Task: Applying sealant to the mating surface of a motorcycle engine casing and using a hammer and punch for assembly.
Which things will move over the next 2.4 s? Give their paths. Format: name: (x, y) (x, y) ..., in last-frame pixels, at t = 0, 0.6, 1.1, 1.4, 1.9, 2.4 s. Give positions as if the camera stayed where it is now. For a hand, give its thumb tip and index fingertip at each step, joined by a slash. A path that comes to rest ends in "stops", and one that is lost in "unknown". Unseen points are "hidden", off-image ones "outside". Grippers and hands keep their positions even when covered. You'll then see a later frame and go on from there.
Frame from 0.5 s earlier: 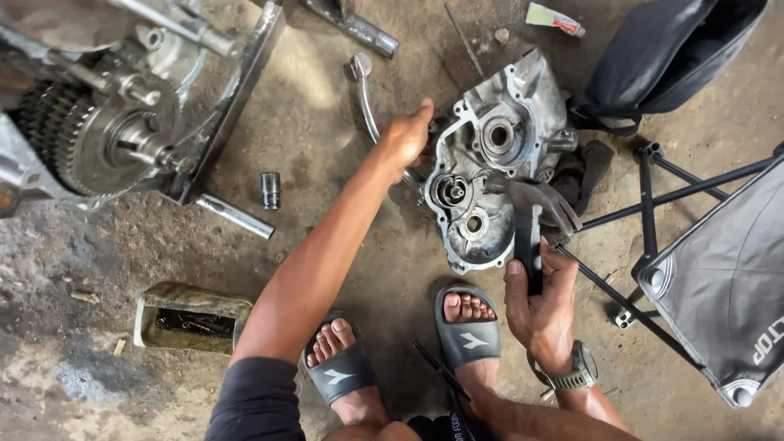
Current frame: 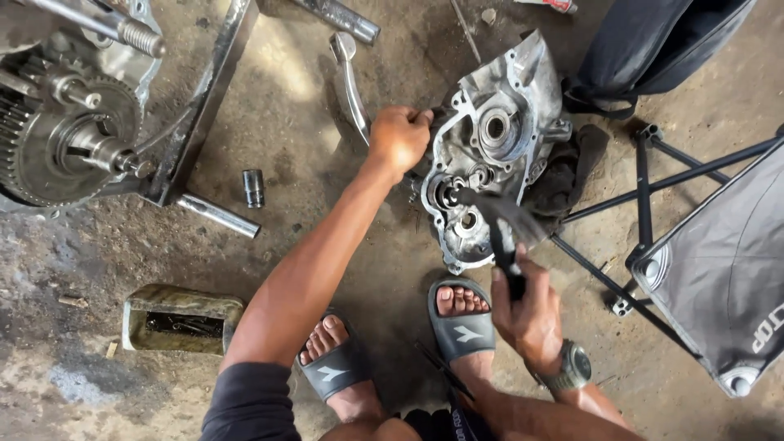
claw hammer with black handle: (503, 233) (544, 257) (529, 247) (488, 235) (570, 251) hidden
left hand: (428, 112)/(424, 136) (426, 114)/(425, 136) (423, 117)/(424, 140) (422, 119)/(423, 137) (422, 117)/(423, 132) (428, 96)/(429, 117)
right hand: (501, 275)/(510, 267) (508, 282)/(529, 267) (502, 283)/(523, 280) (493, 275)/(511, 261) (553, 283)/(571, 274) (552, 230)/(545, 215)

